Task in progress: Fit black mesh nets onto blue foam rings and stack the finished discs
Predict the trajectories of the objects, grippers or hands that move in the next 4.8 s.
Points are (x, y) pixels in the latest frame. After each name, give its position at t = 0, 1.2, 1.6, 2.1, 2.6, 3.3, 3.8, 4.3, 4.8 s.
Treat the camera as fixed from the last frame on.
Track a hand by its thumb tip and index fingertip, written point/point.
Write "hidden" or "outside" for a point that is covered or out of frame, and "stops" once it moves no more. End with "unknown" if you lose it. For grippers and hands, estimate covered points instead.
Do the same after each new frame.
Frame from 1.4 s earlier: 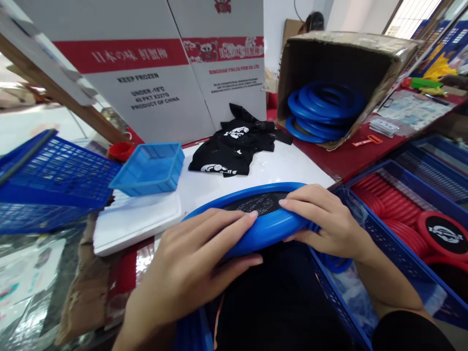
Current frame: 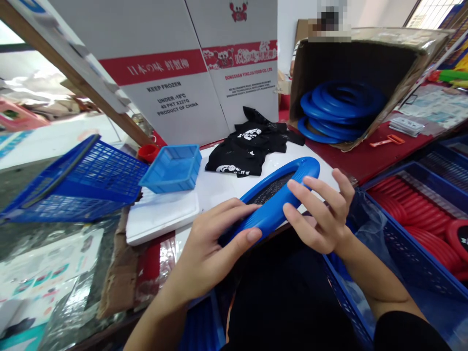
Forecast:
blue ring disc with black mesh: (269, 198) (268, 192) (259, 196) (260, 203) (272, 203) (267, 222) (272, 219) (255, 219) (261, 227)
left hand: (262, 229)/(267, 215) (250, 220)/(244, 197) (248, 221)/(241, 197) (240, 229)/(231, 201) (237, 220)/(234, 204) (255, 252)/(257, 218) (266, 241)/(267, 218) (227, 246)/(229, 223) (257, 251)/(261, 225)
right hand: (281, 213)/(280, 219) (307, 198)/(304, 178) (289, 213)/(281, 192) (287, 217)/(284, 193) (316, 206)/(318, 179) (290, 249)/(281, 215) (279, 240)/(275, 220) (300, 227)/(290, 205) (286, 254)/(275, 221)

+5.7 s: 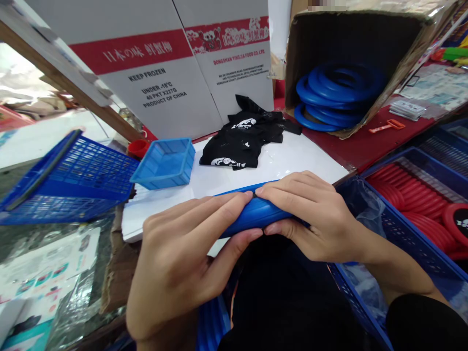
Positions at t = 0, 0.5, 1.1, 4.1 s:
blue ring disc with black mesh: (252, 207) (244, 205) (259, 182) outside
left hand: (253, 227)/(261, 200) (252, 216)/(256, 193) (233, 205)/(225, 185) outside
right hand: (262, 228)/(252, 206) (251, 218)/(246, 195) (315, 173)/(308, 151) (190, 267)/(169, 270)

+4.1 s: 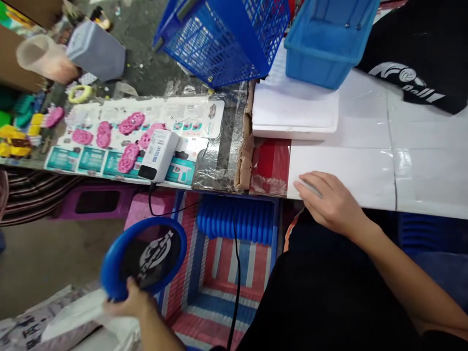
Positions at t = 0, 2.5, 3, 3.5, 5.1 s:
blue ring disc with black mesh: (145, 257) hidden (190, 204) stops
right hand: (305, 194)/(290, 185) (285, 198)/(281, 192) (282, 200)/(279, 190) (283, 199)/(277, 193) (280, 197)/(277, 187)

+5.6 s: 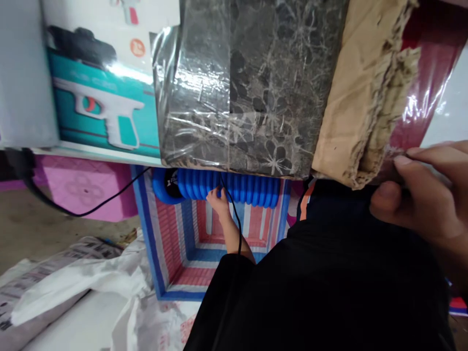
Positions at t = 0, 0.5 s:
left hand: (223, 188)/(219, 187) (210, 186)/(200, 184)
right hand: (377, 189)/(382, 170) (375, 184)/(376, 156)

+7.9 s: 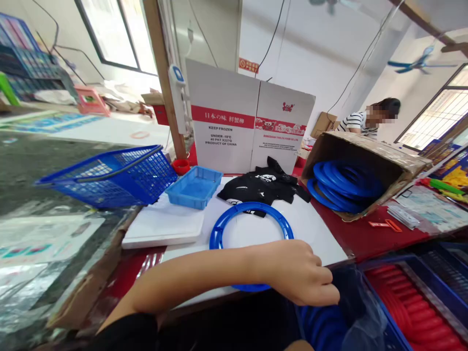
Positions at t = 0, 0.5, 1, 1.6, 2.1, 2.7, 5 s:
blue open ring: (252, 244) (252, 244) (252, 244) (249, 256) (252, 269) (249, 275) (253, 272)
black mesh net with white logo: hidden hidden (266, 179) (276, 188) (280, 192) (286, 196) (256, 226)

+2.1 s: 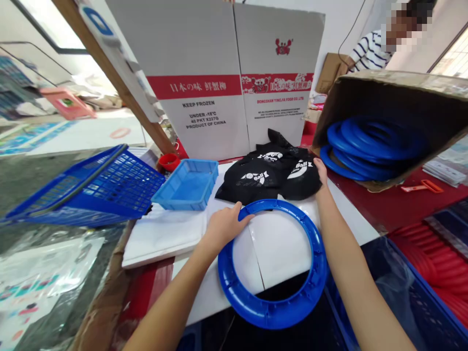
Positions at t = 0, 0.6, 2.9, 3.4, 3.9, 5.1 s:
blue open ring: (273, 261) (271, 270) (274, 270) (274, 270) (274, 270) (279, 282)
black mesh net with white logo: (291, 170) (299, 174) (269, 224) hidden hidden (301, 209)
black mesh net with white logo: hidden hidden hidden (248, 196) (242, 168) (242, 168)

